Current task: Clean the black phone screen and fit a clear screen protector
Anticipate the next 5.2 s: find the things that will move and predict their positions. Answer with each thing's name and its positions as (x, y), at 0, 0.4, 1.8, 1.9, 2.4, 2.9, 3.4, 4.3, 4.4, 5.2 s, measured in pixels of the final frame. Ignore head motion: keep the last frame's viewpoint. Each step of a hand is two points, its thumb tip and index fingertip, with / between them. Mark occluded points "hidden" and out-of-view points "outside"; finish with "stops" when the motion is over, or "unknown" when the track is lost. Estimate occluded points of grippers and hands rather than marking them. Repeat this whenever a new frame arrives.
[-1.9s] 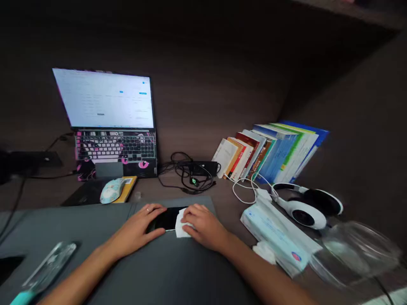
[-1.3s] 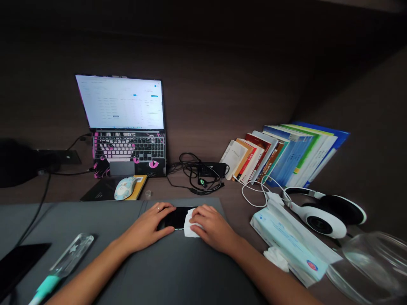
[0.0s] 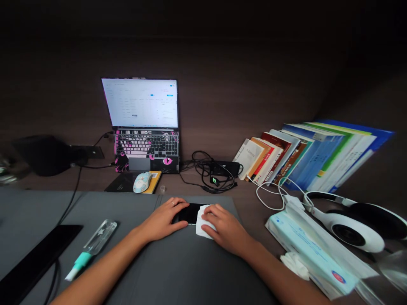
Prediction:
black smartphone: (192, 213) (193, 213) (191, 213) (191, 213) (191, 213) (190, 215) (200, 213) stops
white cleaning wipe: (205, 221) (206, 219) (206, 218) (208, 214) (205, 219) (202, 215) (188, 214) (189, 217) (189, 214) (187, 214)
left hand: (186, 222)/(190, 205) (186, 222)/(190, 205) (187, 223)/(189, 202) (187, 223)/(189, 202) (187, 224)/(189, 203) (192, 227)/(197, 206) (190, 225)/(192, 214) (190, 232)/(195, 218) (189, 230)/(193, 215) (188, 229)/(192, 214)
right hand: (204, 223)/(202, 220) (204, 223)/(201, 220) (205, 223)/(201, 219) (206, 219)/(202, 218) (205, 224)/(200, 220) (198, 235)/(194, 218) (205, 215)/(201, 209) (201, 224)/(200, 204) (200, 223)/(200, 203) (202, 227)/(205, 203)

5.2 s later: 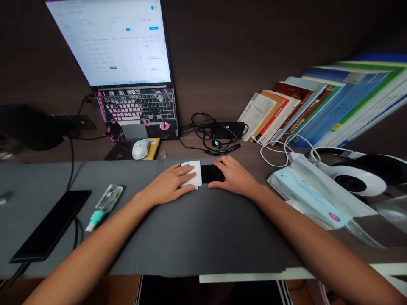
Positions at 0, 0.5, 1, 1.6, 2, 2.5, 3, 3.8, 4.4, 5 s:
black smartphone: (205, 174) (208, 174) (203, 172) (212, 179) (193, 174) (197, 172) stops
white cleaning wipe: (192, 175) (195, 175) (187, 176) (202, 177) (206, 172) (214, 171) (213, 173) (211, 170) (220, 158) (210, 168)
left hand: (194, 187)/(197, 175) (196, 193)/(200, 176) (193, 180)/(187, 179) (203, 192)/(206, 168) (190, 183)/(194, 168) (190, 182)/(191, 167) (190, 181)/(189, 166) (189, 177)/(191, 166) (172, 158)/(172, 163) (158, 176)/(154, 175)
right hand: (207, 185)/(210, 164) (206, 186)/(209, 167) (207, 183)/(210, 165) (205, 192)/(199, 164) (208, 185)/(206, 177) (212, 176)/(209, 174) (211, 177)/(208, 174) (213, 177)/(207, 174) (225, 161)/(219, 159) (212, 172)/(208, 172)

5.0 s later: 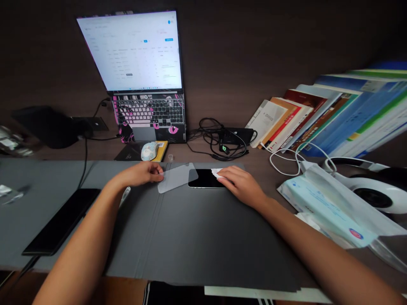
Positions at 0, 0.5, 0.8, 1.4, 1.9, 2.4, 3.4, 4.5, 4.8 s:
black smartphone: (207, 178) (207, 178) (207, 178) (207, 178) (203, 178) (202, 183) (217, 174) (215, 182) (217, 184)
white cleaning wipe: (218, 174) (218, 174) (218, 174) (216, 179) (217, 181) (217, 181) (206, 188) stops
clear screen protector: (177, 177) (167, 173) (167, 174) (169, 176) (163, 175) stops
left hand: (165, 180)/(162, 178) (159, 168)/(149, 171) (159, 171)/(150, 172) (180, 170)/(181, 166) (195, 187)/(197, 169) (200, 196)/(199, 176) (212, 205)/(218, 180) (213, 217)/(210, 185) (216, 219)/(214, 187)
right hand: (220, 178)/(215, 178) (218, 182)/(213, 181) (217, 182)/(212, 178) (218, 186)/(209, 182) (220, 183)/(213, 184) (217, 186)/(210, 184) (209, 209)/(199, 191) (228, 168)/(218, 171) (229, 167)/(219, 171)

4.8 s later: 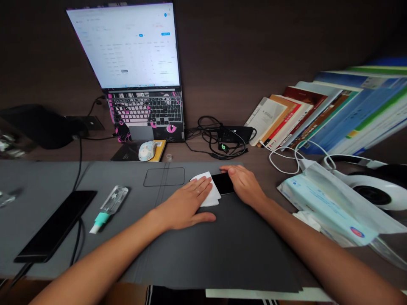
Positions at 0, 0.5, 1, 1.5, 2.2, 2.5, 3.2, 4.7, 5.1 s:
black smartphone: (218, 184) (210, 183) (211, 182) (209, 181) (211, 186) stops
white cleaning wipe: (207, 189) (216, 200) (214, 197) (210, 196) (210, 193) (198, 199) (213, 182) (222, 193) (226, 185)
left hand: (216, 220)/(214, 186) (221, 234)/(223, 196) (219, 226)/(222, 195) (205, 188)/(211, 181) (167, 156)/(170, 157) (181, 168)/(185, 168) (179, 168)/(183, 168) (175, 168)/(175, 168) (178, 186)/(177, 165)
right hand: (229, 167)/(218, 170) (227, 167)/(216, 172) (228, 168)/(215, 171) (213, 190)/(204, 176) (214, 229)/(200, 190) (200, 231)/(190, 194) (208, 206)/(204, 177) (217, 194)/(219, 194) (221, 182)/(221, 185)

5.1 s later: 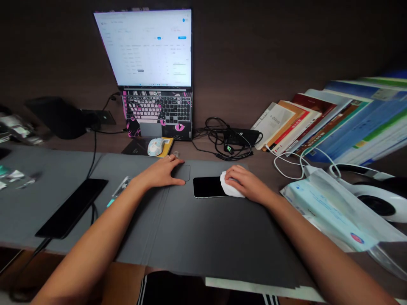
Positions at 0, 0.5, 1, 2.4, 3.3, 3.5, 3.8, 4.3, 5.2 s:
white cleaning wipe: (230, 185) (219, 180) (211, 192) (207, 191) (229, 187) (233, 188) (236, 175) (235, 180) hidden
clear screen protector: (179, 172) (180, 171) (181, 172) (186, 172) (186, 170) (187, 166) (190, 161) (197, 164) (203, 172)
left hand: (184, 182)/(184, 163) (185, 179)/(185, 164) (185, 179)/(188, 165) (187, 179)/(191, 164) (190, 178)/(193, 160) (192, 173)/(193, 154) (192, 168)/(194, 148) (191, 169)/(187, 150) (195, 175)/(195, 157)
right hand: (225, 181)/(225, 184) (219, 192)/(211, 180) (213, 208)/(205, 195) (209, 223)/(198, 196) (227, 191)/(229, 189) (231, 186)/(234, 190) (239, 176)/(236, 178) (232, 180)/(230, 180) (225, 203)/(224, 176)

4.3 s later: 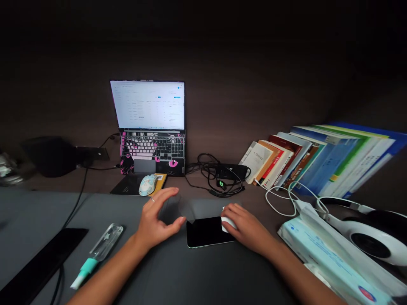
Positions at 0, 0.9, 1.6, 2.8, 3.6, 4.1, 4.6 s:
white cleaning wipe: (227, 222) hidden (241, 213) stops
clear screen protector: (188, 209) (193, 216) (205, 226) (205, 226) (202, 217) (207, 218) (206, 231)
left hand: (182, 212)/(178, 193) (186, 219)/(185, 198) (186, 236)/(196, 208) (186, 238)/(194, 211) (210, 231)/(193, 229) (189, 222)/(185, 204) (189, 249)/(193, 218)
right hand: (225, 221)/(223, 221) (219, 252)/(216, 216) (219, 245)/(211, 217) (216, 239)/(213, 203) (216, 226)/(212, 203) (216, 239)/(211, 204) (217, 248)/(206, 220)

